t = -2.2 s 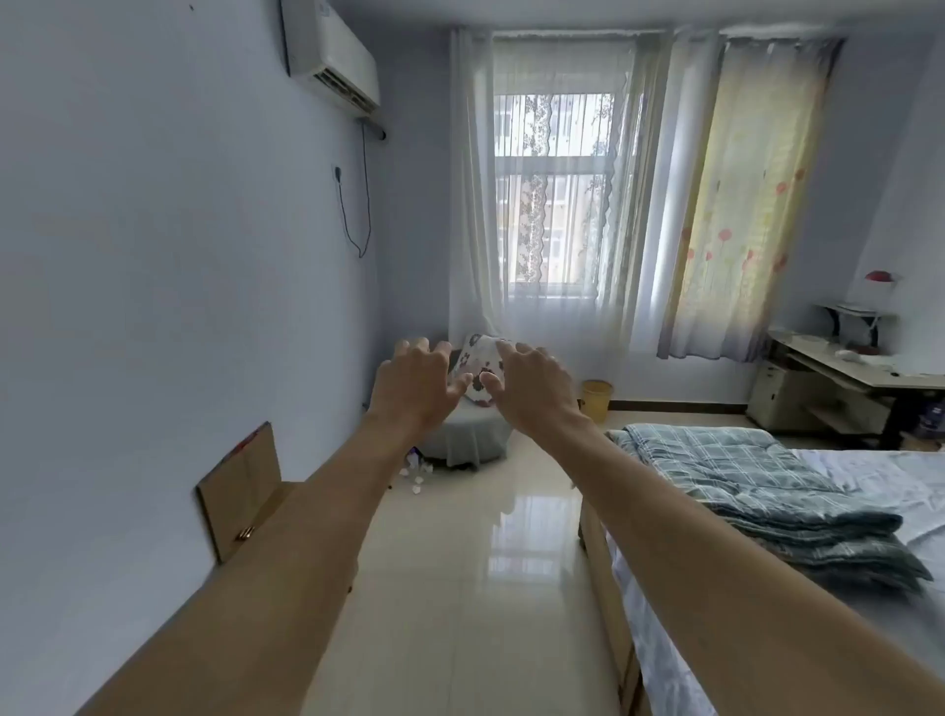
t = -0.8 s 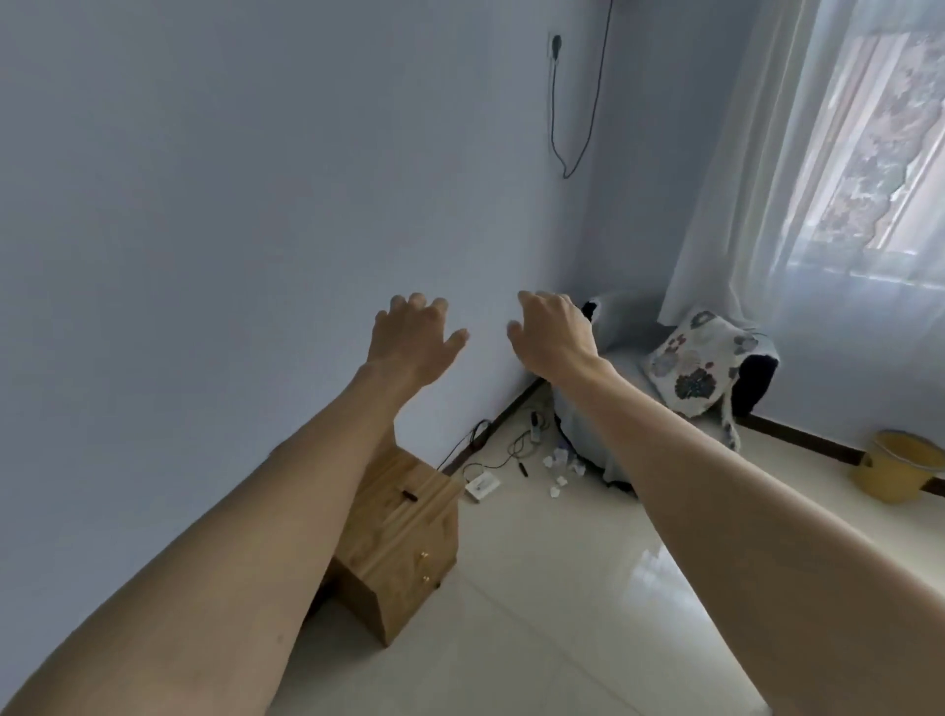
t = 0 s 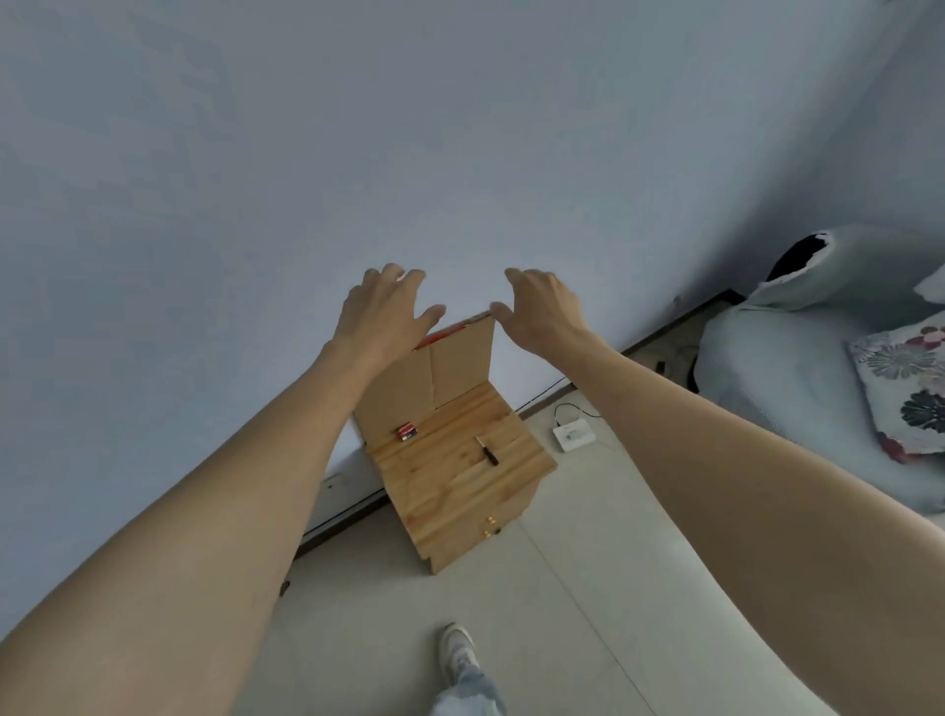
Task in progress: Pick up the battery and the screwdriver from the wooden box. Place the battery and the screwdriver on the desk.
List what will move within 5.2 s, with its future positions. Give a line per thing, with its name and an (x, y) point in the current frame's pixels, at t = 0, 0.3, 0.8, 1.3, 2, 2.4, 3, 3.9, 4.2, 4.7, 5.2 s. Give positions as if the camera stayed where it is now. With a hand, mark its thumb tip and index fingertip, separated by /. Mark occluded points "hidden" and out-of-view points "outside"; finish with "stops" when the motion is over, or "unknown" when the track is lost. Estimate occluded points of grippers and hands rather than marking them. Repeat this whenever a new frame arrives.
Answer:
bunch of red and blue batteries: (406, 431) (406, 431) (406, 431) (406, 431) (406, 431) (407, 431) (409, 435) (435, 401) (456, 362) (620, 332) outside
small black-handled screwdriver: (487, 452) (487, 452) (487, 452) (487, 452) (487, 452) (486, 450) (485, 451) (477, 403) (501, 367) (671, 336) outside
left hand: (440, 303)/(416, 273) (433, 335)/(418, 316) (431, 396)/(413, 386) (419, 430)/(395, 428) (420, 423)/(395, 438) (416, 419)/(396, 436) (416, 427)/(397, 438) (446, 399)/(422, 397) (471, 362)/(444, 354) (645, 343)/(613, 317) outside
right hand: (504, 297)/(521, 298) (478, 330)/(487, 328) (480, 393)/(485, 391) (479, 445)/(483, 435) (481, 458)/(490, 448) (483, 460)/(489, 451) (485, 457)/(492, 456) (478, 405)/(481, 409) (502, 367)/(506, 374) (671, 339)/(672, 346) outside

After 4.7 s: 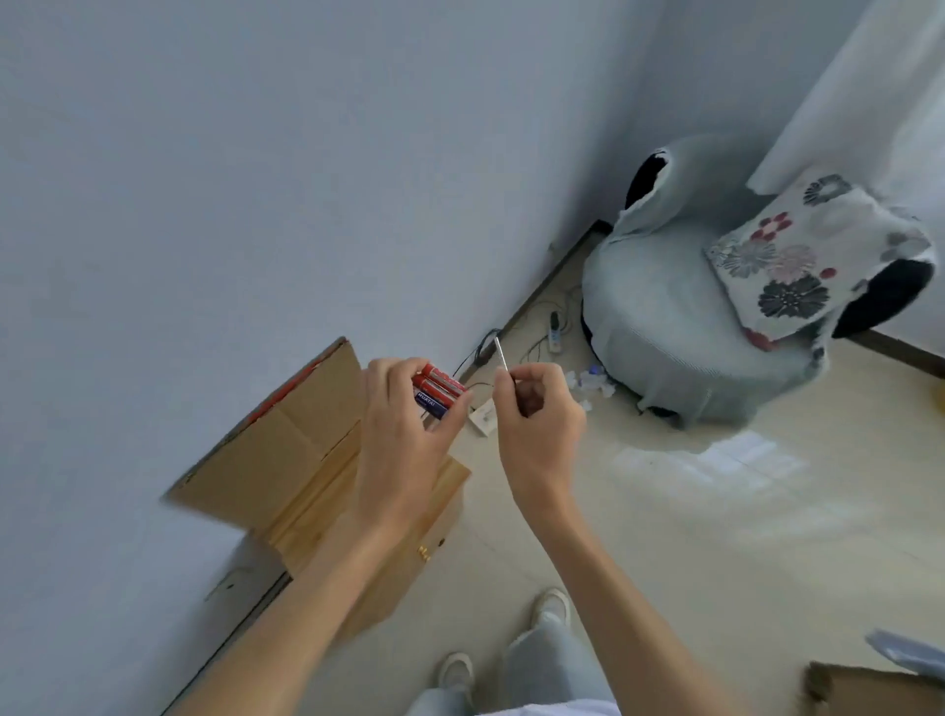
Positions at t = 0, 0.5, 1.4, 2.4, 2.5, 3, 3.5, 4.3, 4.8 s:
bunch of red and blue batteries: (437, 391) (935, 365) outside outside outside outside outside hidden outside
small black-handled screwdriver: (505, 366) outside outside outside outside hidden hidden hidden outside
left hand: (471, 394)/(432, 367) (937, 387)/(887, 333) outside outside outside outside outside unknown
right hand: (504, 373)/(507, 381) outside outside outside outside outside unknown

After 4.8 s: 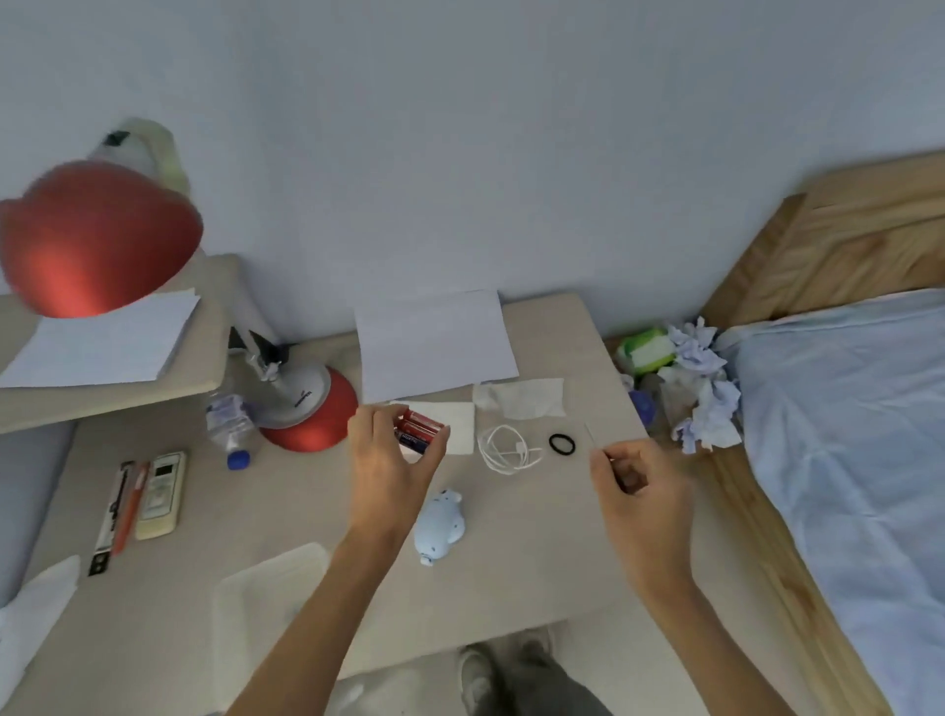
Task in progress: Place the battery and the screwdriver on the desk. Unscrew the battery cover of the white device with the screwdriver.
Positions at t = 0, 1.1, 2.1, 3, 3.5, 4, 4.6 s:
small black-handled screwdriver: (608, 461) (559, 465) (548, 503) (494, 510) (491, 508) (491, 510) (495, 514)
white animal-shaped device: (439, 526) (439, 526) (446, 530) stops
left hand: (440, 432)/(405, 416) (447, 442)/(408, 418) (465, 546)/(436, 505) (468, 557)/(453, 502) stops
right hand: (597, 456)/(603, 462) (553, 464)/(557, 466) (533, 499)/(534, 498) (488, 509)/(488, 515) (491, 513)/(496, 504) (491, 512)/(492, 509) (484, 517)/(486, 512)

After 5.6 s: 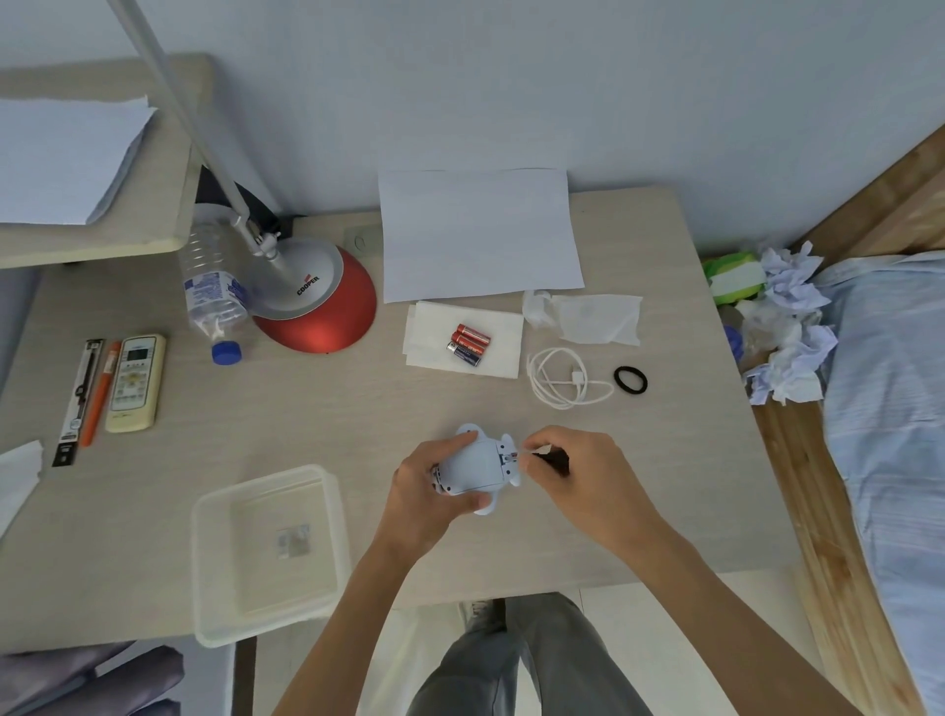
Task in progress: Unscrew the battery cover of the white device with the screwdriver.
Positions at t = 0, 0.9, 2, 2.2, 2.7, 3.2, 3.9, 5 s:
small black-handled screwdriver: (549, 458) (545, 450) (546, 450) (543, 452) (593, 427) (614, 459) stops
left hand: (491, 499)/(473, 435) (493, 497)/(474, 434) (492, 499)/(474, 435) (492, 497)/(473, 435) (489, 498)/(471, 436) (484, 500)/(467, 436) (485, 500)/(470, 436) (492, 499)/(508, 455)
right hand: (525, 455)/(525, 454) (535, 449)/(538, 432) (541, 442)/(556, 448) (537, 454)/(546, 433) (585, 423)/(590, 432) (616, 465)/(625, 470) (497, 498)/(481, 441) (496, 499)/(488, 448)

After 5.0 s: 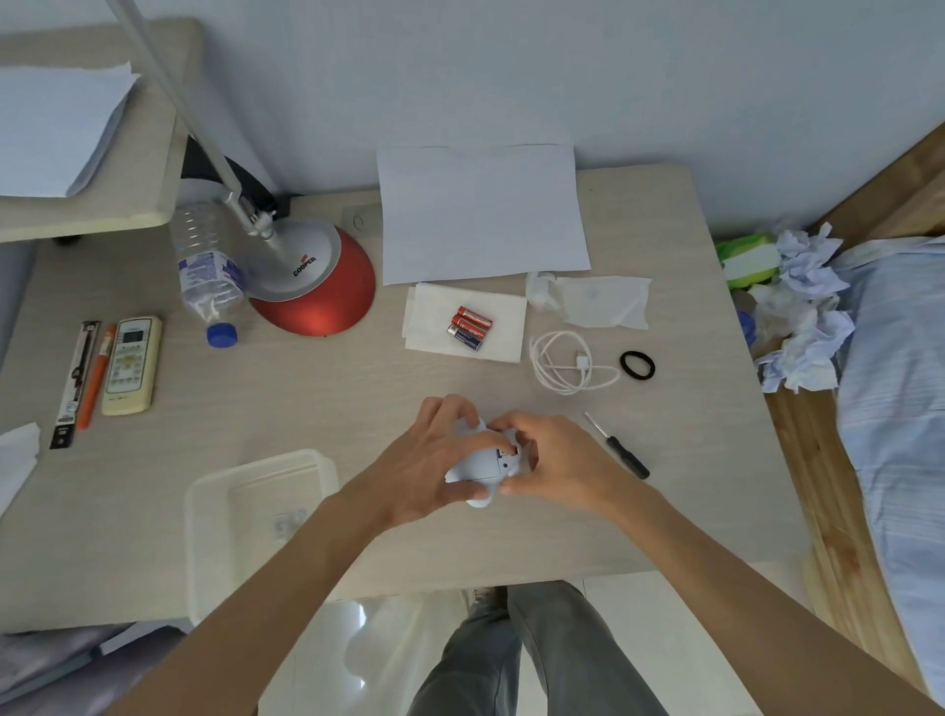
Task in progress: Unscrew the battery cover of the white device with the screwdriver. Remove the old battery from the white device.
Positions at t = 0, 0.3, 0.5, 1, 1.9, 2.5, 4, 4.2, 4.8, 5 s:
white battery cover: (478, 464) (478, 464) (477, 466) (477, 469) (457, 454) (410, 463) hidden hidden hidden (386, 458)
left hand: (492, 486)/(509, 441) (490, 485)/(509, 438) (490, 489)/(509, 445) (491, 491)/(506, 452) (478, 478)/(468, 425) (414, 481)/(411, 426) (480, 496)/(501, 438) (486, 501)/(503, 443) (487, 460)/(501, 440) (490, 466)/(502, 445)
right hand: (496, 486)/(489, 434) (503, 489)/(496, 443) (502, 492)/(496, 447) (501, 495)/(493, 448) (502, 494)/(490, 439) (513, 496)/(499, 440) stops

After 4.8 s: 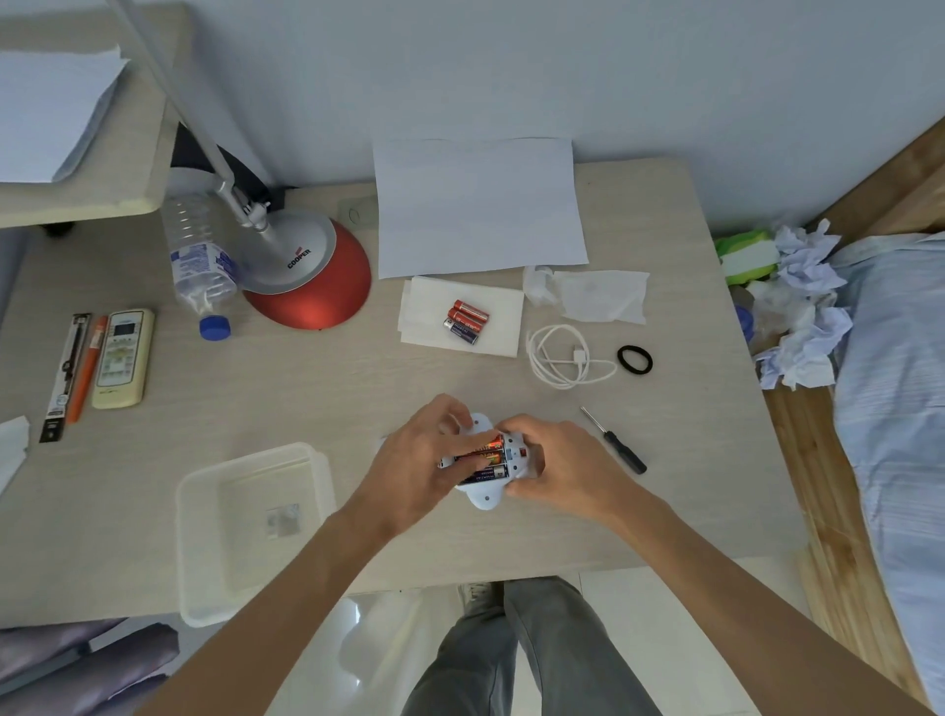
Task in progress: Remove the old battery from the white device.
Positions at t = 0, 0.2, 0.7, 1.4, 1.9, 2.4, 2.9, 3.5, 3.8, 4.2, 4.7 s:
orange AA battery: (492, 444) (489, 445) (478, 440) (290, 512) (271, 475) stops
left hand: (483, 455)/(497, 434) (486, 461)/(498, 439) (477, 444)/(481, 437) (298, 518)/(299, 507) (463, 507)/(449, 427) (479, 499)/(474, 430) (478, 489)/(485, 427) (478, 489)/(483, 433) (479, 491)/(478, 423) (478, 474)/(475, 429) (474, 459)/(474, 439)
right hand: (506, 485)/(496, 431) (507, 484)/(496, 433) (505, 483)/(496, 433) (505, 485)/(497, 435) (503, 486)/(497, 436) (493, 477)/(493, 436) (499, 495)/(463, 456) (491, 490)/(454, 450) (511, 485)/(508, 417) (501, 490)/(495, 436) (504, 488)/(498, 437)

